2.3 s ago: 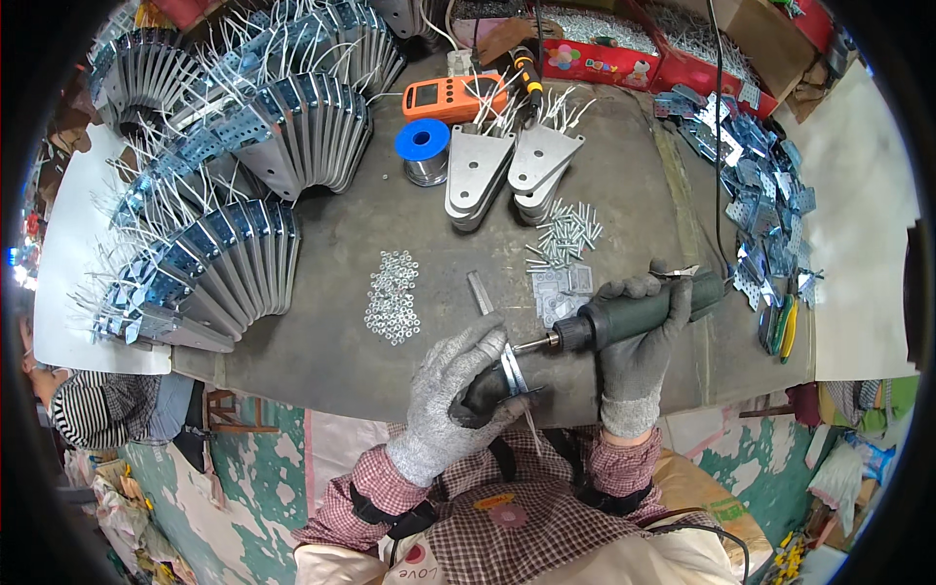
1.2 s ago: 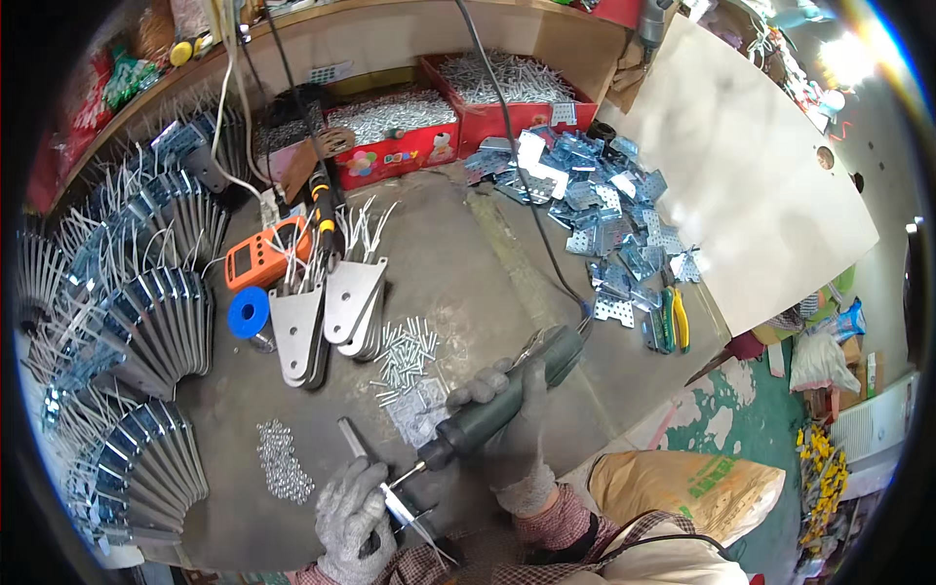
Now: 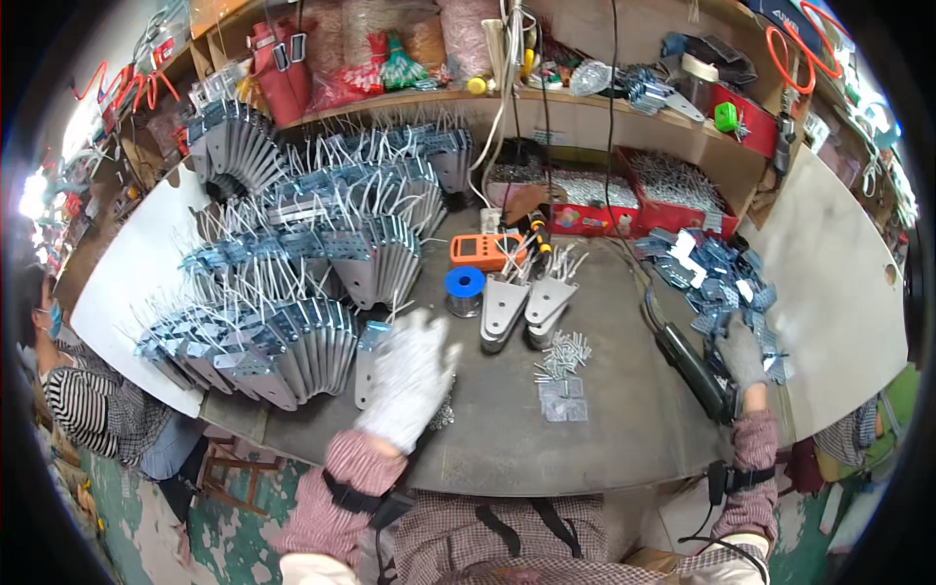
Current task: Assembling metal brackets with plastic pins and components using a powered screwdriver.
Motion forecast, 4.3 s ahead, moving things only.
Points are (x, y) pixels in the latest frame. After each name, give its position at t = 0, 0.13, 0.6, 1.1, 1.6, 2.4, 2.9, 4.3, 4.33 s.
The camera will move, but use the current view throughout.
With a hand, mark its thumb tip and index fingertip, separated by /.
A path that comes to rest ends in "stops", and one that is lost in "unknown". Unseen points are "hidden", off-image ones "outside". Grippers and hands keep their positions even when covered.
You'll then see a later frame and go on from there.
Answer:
grey triangular metal bracket with wires: (548, 301) (548, 301) (564, 296) (546, 427) (539, 438) (547, 434) (546, 427) (607, 415) (615, 416)
blue perforated metal plate: hidden hidden (650, 391) (653, 389) (572, 439) (569, 436) (576, 427) (611, 415) (617, 418)
left hand: (458, 347)/(445, 327) (538, 307)/(521, 293) (569, 313)/(548, 279) (548, 454)/(565, 382) (554, 474)/(558, 402) (563, 461)/(554, 401) (562, 461)/(561, 395) (676, 277)/(669, 266) (668, 254)/(664, 237)
right hand: (727, 339)/(737, 319) (720, 330)/(726, 309) (649, 397)/(654, 385) (654, 398)/(655, 381) (588, 434)/(580, 419) (568, 414)/(559, 389) (585, 382)/(583, 364) (628, 456)/(636, 415) (617, 456)/(621, 414)

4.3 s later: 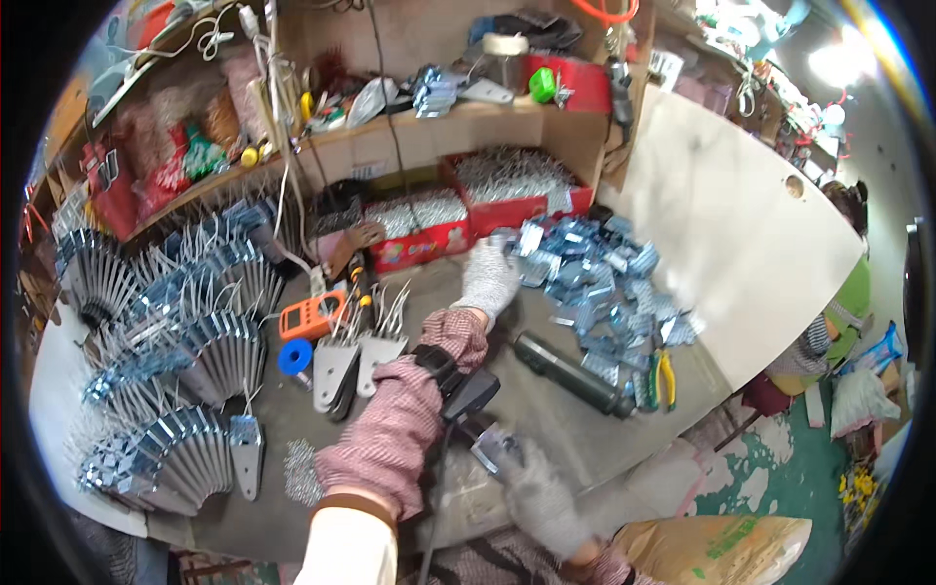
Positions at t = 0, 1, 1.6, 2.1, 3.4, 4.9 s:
dark green electric screwdriver: (570, 373) (570, 373) (570, 373) (570, 373) (497, 439) (492, 448)
grey triangular metal bracket with wires: (493, 448) (516, 455) (409, 506) (404, 508) (403, 502) (408, 513)
blue perforated metal plate: (499, 448) (511, 442) (394, 476) (384, 482) (397, 483) (399, 485)
blue perforated metal plate: (502, 238) (404, 487) (362, 485) (361, 489) (389, 486) (392, 488)
left hand: (510, 257)/(503, 240) (404, 515)/(387, 483) (375, 492)/(357, 470) (368, 492)/(351, 474) (426, 541)/(386, 494) (319, 466)/(313, 453)
right hand: (513, 484)/(500, 443) (509, 471)/(516, 426) (414, 513)/(404, 457) (410, 517)/(400, 468) (557, 405)/(526, 373) (543, 410)/(515, 394)

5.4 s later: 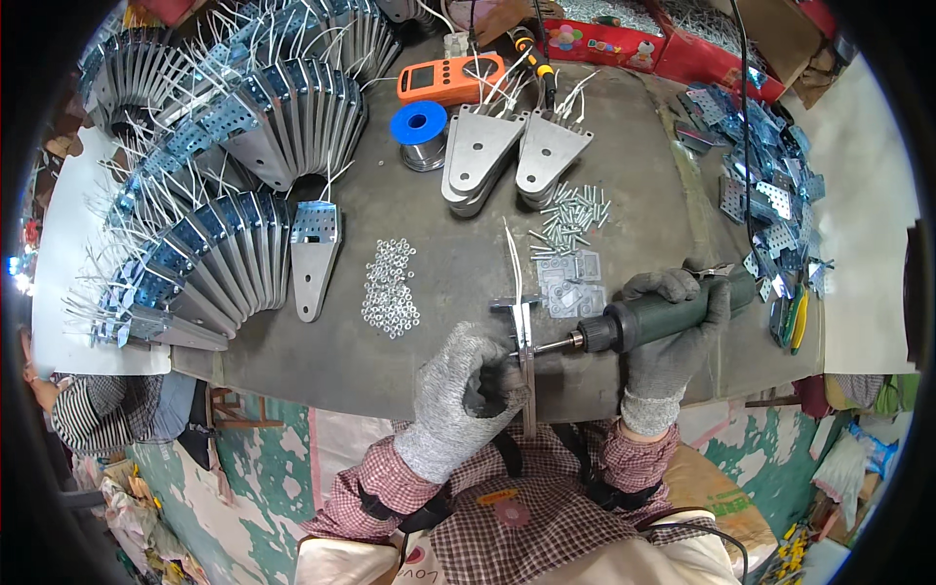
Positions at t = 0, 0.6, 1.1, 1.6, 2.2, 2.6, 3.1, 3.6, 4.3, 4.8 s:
dark green electric screwdriver: (664, 314) (661, 317) (662, 319) (674, 309) (664, 311) (648, 308) (650, 308) (648, 309) (663, 318) (731, 234)
grey triangular metal bracket with wires: (526, 363) (529, 364) (527, 364) (514, 366) (519, 347) (505, 339) (510, 342) (508, 342) (517, 353) (503, 391)
blue perforated metal plate: (526, 323) (529, 324) (525, 327) (511, 328) (529, 375) (514, 368) (521, 372) (520, 373) (533, 386) (534, 394)
blue perforated metal plate: (518, 325) (519, 326) (516, 329) (495, 330) (519, 375) (505, 369) (513, 372) (513, 373) (512, 390) hidden
left hand: (512, 372)/(499, 356) (511, 386)/(515, 357) (526, 364)/(515, 333) (498, 375)/(483, 340) (494, 407)/(508, 392) (409, 285)/(409, 269) (496, 368)/(485, 349) (498, 360)/(494, 353) (496, 381)/(509, 358) (506, 416)/(528, 366)
right hand: (725, 288)/(701, 266) (721, 285)/(703, 275) (725, 289)/(704, 287) (710, 280)/(685, 261) (725, 286)/(695, 254) (703, 273)/(672, 250) (706, 271)/(675, 252) (705, 275)/(681, 272) (709, 295)/(677, 279) (737, 289)/(760, 237)

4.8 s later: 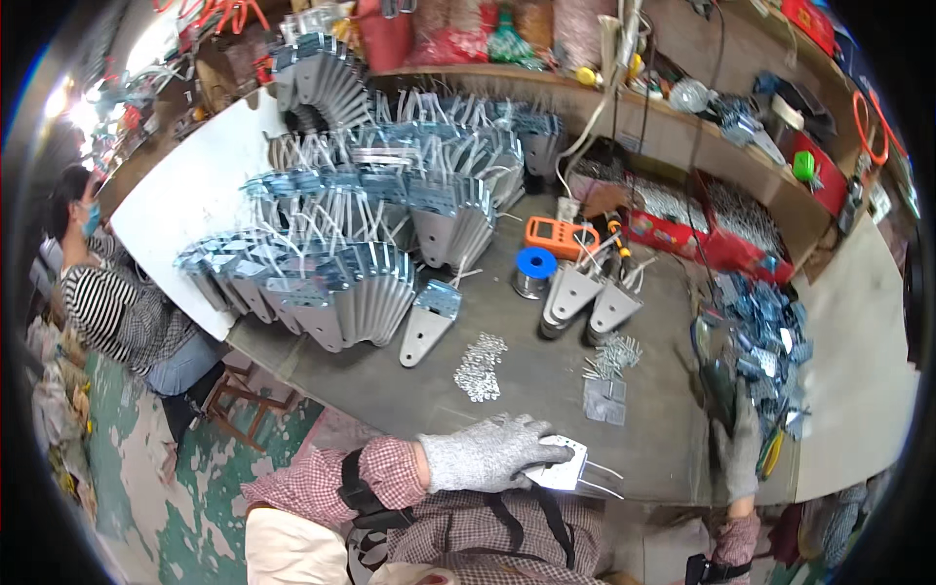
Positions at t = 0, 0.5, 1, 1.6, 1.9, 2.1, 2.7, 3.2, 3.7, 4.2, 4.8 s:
dark green electric screwdriver: (717, 377) (723, 407) stops
grey triangular metal bracket with wires: (535, 459) (425, 314) (414, 321) stops
grey triangular metal bracket with wires: (570, 292) (570, 292) (551, 293) (569, 432) (568, 432) (572, 429) (574, 428) (575, 430) (577, 429) (578, 429) (579, 416)
blue perforated metal plate: (560, 462) (434, 293) (424, 293) stops
blue perforated metal plate: hidden hidden (679, 379) (592, 429) (590, 437) (601, 434) (603, 434) (599, 438) (604, 434) (606, 431) (607, 417)
left hand: (530, 480)/(556, 448) (435, 347)/(409, 306) (580, 293)/(555, 267) (568, 473)/(586, 391) (571, 472)/(590, 397) (578, 468)/(596, 401) (581, 468)/(592, 399) (584, 468)/(587, 401) (583, 469)/(592, 398) (585, 464)/(607, 400) (587, 454)/(598, 388)
right hand: (718, 421)/(740, 381) (753, 368)/(759, 348) (697, 374)/(701, 363) (613, 432)/(612, 409) (599, 443)/(603, 430) (613, 378)/(616, 357) (617, 374)/(615, 352) (604, 415)/(606, 403) (606, 385)/(612, 373) (617, 392)/(623, 372) (643, 377)/(647, 362)

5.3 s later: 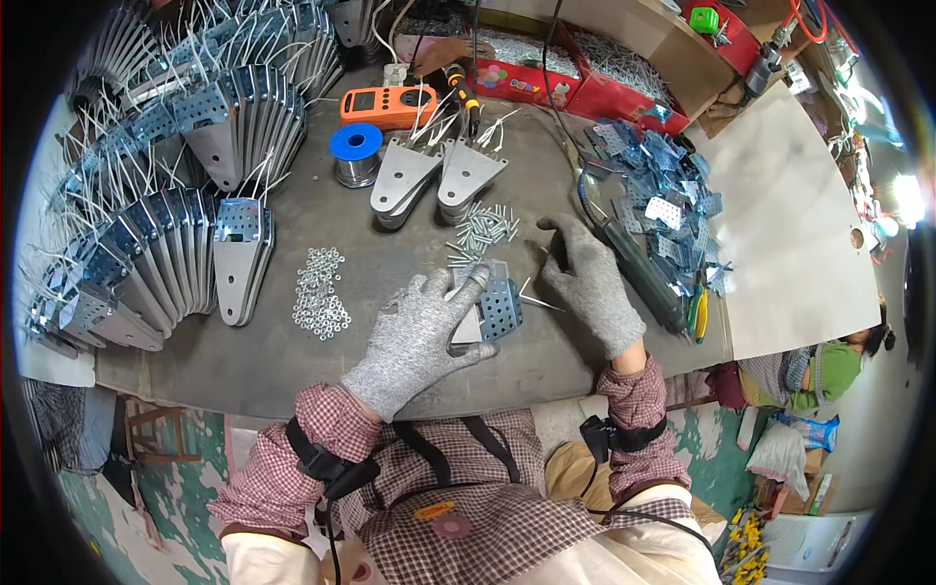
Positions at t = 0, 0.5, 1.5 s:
grey triangular metal bracket with wires: (465, 317) (467, 317) (541, 324)
blue perforated metal plate: (499, 309) (498, 298) (548, 318)
left hand: (491, 357)/(481, 274) (481, 351)/(482, 272) (608, 169)/(608, 156)
right hand: (553, 261)/(547, 232) (497, 352)/(474, 321) (528, 370)/(551, 316)

